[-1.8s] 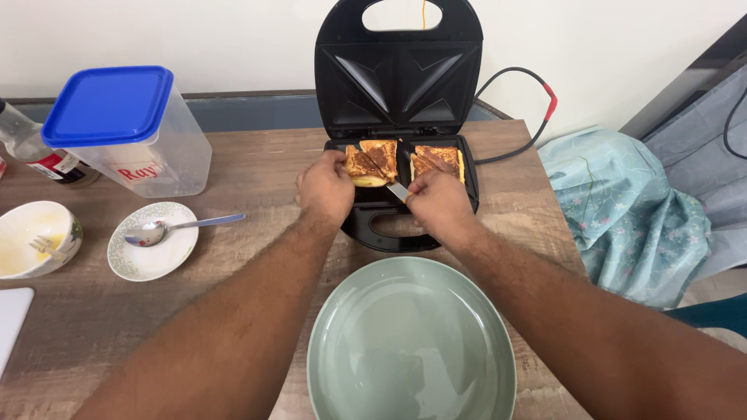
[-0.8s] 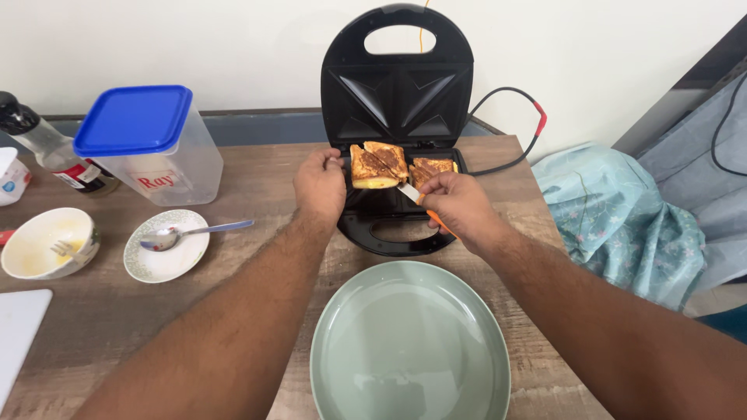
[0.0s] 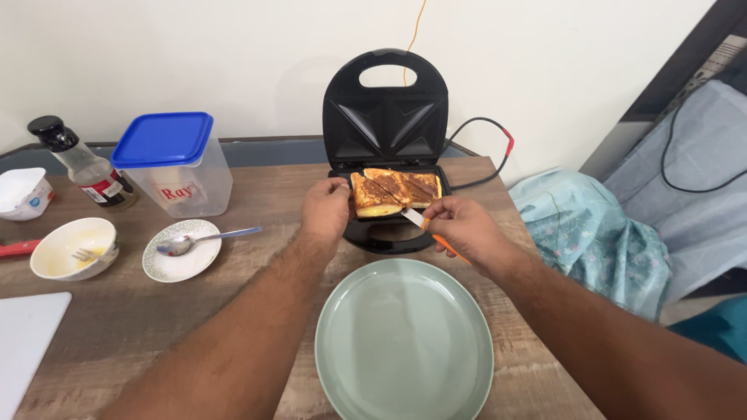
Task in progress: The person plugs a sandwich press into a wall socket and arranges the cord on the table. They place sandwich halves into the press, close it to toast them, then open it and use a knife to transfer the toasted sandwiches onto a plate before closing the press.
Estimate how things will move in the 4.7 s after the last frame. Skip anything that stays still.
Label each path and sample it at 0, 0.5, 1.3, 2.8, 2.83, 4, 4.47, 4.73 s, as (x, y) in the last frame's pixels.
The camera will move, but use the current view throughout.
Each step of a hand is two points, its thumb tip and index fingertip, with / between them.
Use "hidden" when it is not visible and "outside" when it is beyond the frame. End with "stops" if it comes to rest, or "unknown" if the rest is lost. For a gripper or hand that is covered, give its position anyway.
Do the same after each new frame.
toasted sandwich: (381, 192) (397, 231) (412, 287) (377, 324) (379, 324) (383, 320) stops
orange-handled knife: (425, 225) (443, 262) (455, 300) (443, 340) (445, 339) (445, 315) (439, 321) (439, 323)
left hand: (345, 185)/(351, 185) (365, 213)/(374, 215) (370, 258)/(377, 259) (357, 321)/(341, 305) (357, 320)/(342, 304) (361, 312)/(350, 290) (372, 340)/(373, 303) (367, 337)/(373, 301)
right hand: (428, 226)/(425, 222) (449, 269)/(447, 262) (457, 306)/(454, 297) (458, 346)/(458, 338) (460, 343)/(461, 336) (461, 328)/(458, 313) (459, 333)/(453, 317) (456, 335)/(452, 320)

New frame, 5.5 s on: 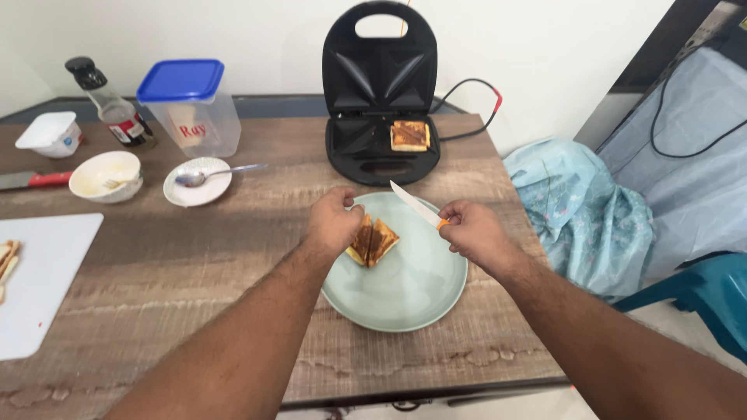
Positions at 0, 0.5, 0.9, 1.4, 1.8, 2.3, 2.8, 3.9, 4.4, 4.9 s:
toasted sandwich: (410, 135) (410, 135) (410, 135) (410, 135) (410, 135) (412, 145) (414, 149) (423, 153) stops
orange-handled knife: (432, 217) (434, 169) (441, 184) (461, 149) (472, 154) (470, 162) (467, 171) (452, 175) stops
left hand: (359, 207)/(350, 192) (361, 164)/(362, 161) (384, 157)/(376, 167) (387, 126)/(385, 139) (390, 119)/(389, 127) (397, 142)/(394, 131) (406, 155)/(402, 138) (419, 163)/(425, 150) (406, 156)/(406, 144) (410, 156)/(401, 144)
right hand: (445, 231)/(442, 222) (447, 185)/(444, 176) (451, 198)/(449, 190) (472, 162)/(470, 155) (482, 165)/(480, 160) (479, 171)/(477, 166) (482, 178)/(479, 173) (458, 181)/(455, 177) stops

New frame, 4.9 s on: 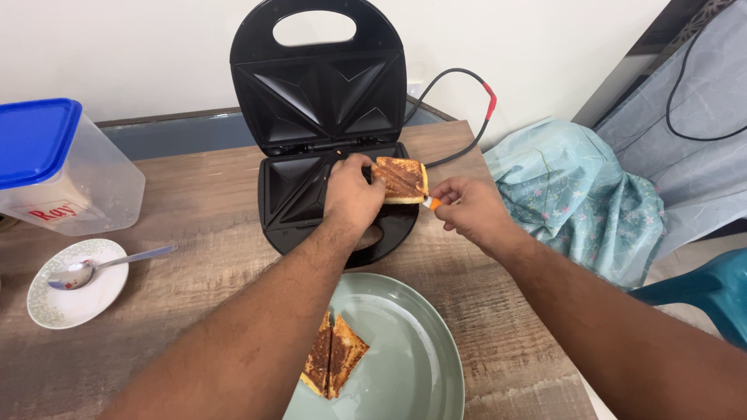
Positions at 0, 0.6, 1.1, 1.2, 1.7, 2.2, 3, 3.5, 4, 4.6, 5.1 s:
toasted sandwich: (400, 180) (403, 168) (403, 169) (403, 169) (399, 184) (394, 204) (398, 237) (428, 285) (422, 325) (408, 330) (419, 322)
orange-handled knife: (432, 203) (436, 190) (440, 187) (441, 187) (441, 195) (442, 212) (448, 242) (465, 268) (461, 303) (451, 320) (458, 311)
left hand: (380, 180)/(367, 162) (372, 161)/(362, 147) (373, 156)/(361, 145) (372, 159)/(362, 147) (372, 158)/(358, 141) (371, 178)/(356, 158) (373, 201)/(358, 180) (391, 239)/(376, 217) (396, 279)/(383, 257) (392, 308)/(376, 280) (389, 304)/(370, 272)
right hand: (438, 212)/(432, 198) (443, 201)/(436, 188) (449, 198)/(440, 184) (449, 197)/(440, 183) (451, 208)/(441, 191) (451, 227)/(441, 207) (455, 258)/(448, 238) (476, 284)/(463, 262) (468, 319)/(460, 296) (457, 336)/(450, 314) (461, 324)/(457, 302)

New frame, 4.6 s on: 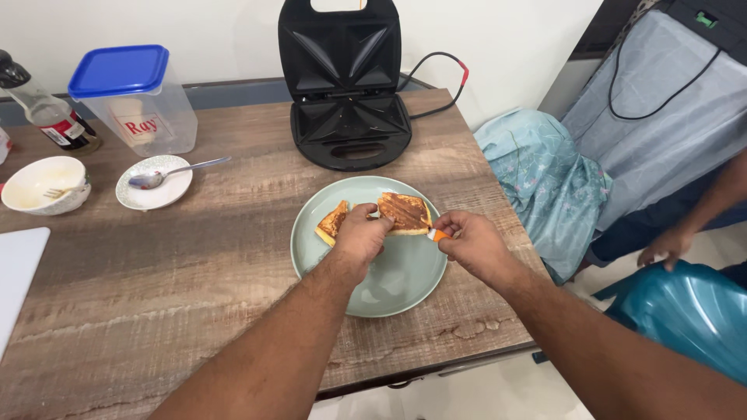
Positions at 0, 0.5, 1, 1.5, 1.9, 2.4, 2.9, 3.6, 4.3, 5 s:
toasted sandwich: (404, 213) (412, 207) (417, 208) (421, 215) (413, 227) (412, 229) (406, 230) stops
orange-handled knife: (437, 234) (442, 229) (446, 231) (447, 235) (445, 250) (456, 252) (477, 234) (439, 226) (456, 204) (450, 158)
left hand: (391, 219)/(377, 208) (388, 215)/(372, 201) (397, 218)/(380, 203) (404, 222)/(386, 203) (407, 230)/(384, 214) (398, 236)/(376, 220) (391, 228)/(376, 219) (364, 243)/(346, 216) (355, 200)/(338, 184) (349, 153)/(334, 142)
right hand: (442, 245)/(436, 231) (445, 238)/(441, 224) (447, 239)/(445, 226) (450, 244)/(447, 233) (455, 255)/(444, 239) (467, 253)/(465, 253) (489, 237)/(508, 250) (429, 238)/(422, 233) (438, 207)/(431, 204) (444, 173)/(435, 166)

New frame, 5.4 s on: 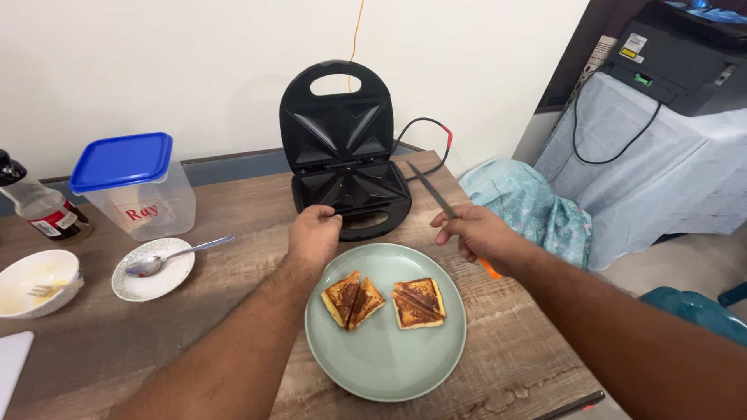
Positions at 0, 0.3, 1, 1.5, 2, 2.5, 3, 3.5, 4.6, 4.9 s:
orange-handled knife: (448, 211) (461, 211) (450, 208) (453, 200) (459, 204) (467, 215) (466, 161) (466, 83) (429, 78) (401, 86)
left hand: (339, 214)/(332, 209) (340, 215)/(340, 214) (336, 212)/(337, 210) (339, 209)/(343, 210) (349, 223)/(347, 223) (346, 219)/(349, 226) (336, 182)/(329, 182) (305, 105)/(282, 86) (325, 97)/(309, 73) (322, 102)/(301, 73)
right hand: (446, 231)/(436, 225) (454, 225)/(446, 224) (445, 223)/(436, 224) (447, 214)/(441, 217) (453, 219)/(445, 221) (460, 228)/(459, 240) (453, 177)/(446, 177) (444, 99)/(444, 92) (417, 92)/(416, 68) (391, 99)/(388, 80)

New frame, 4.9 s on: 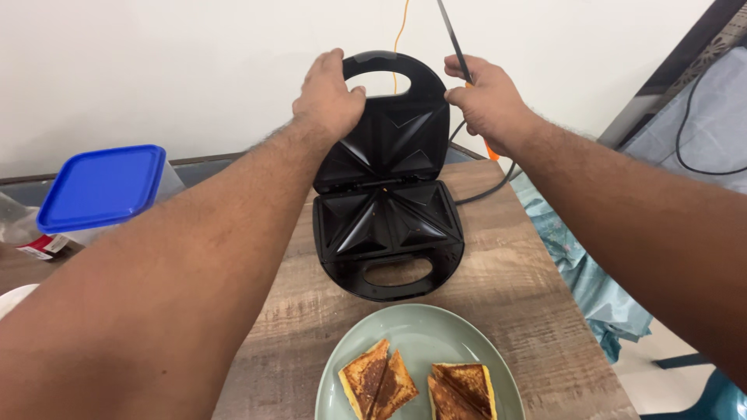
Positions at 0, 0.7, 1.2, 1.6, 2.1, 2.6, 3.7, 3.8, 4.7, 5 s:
orange-handled knife: (467, 75) (438, 64) (421, 59) (410, 66) (411, 73) (414, 103) (434, 210) (437, 204) (432, 331) (430, 323)
black sandwich press: (382, 183) (383, 182) (383, 181) (384, 181) (384, 180) (395, 183) (381, 191) (382, 193) (387, 213) (387, 213)
left hand: (359, 91)/(334, 50) (340, 115)/(340, 56) (337, 117)/(342, 61) (337, 129)/(344, 66) (340, 135)/(345, 67) (348, 106)/(327, 99) (396, 184)/(402, 195) (395, 194)/(403, 207) (394, 264)/(403, 271) (392, 264)/(400, 269)
right hand: (451, 95)/(448, 63) (430, 87)/(425, 47) (442, 97)/(423, 66) (439, 91)/(404, 52) (441, 96)/(409, 63) (446, 125)/(416, 79) (446, 240)/(435, 197) (439, 244)/(431, 216) (421, 278)/(419, 272) (415, 283)/(409, 281)

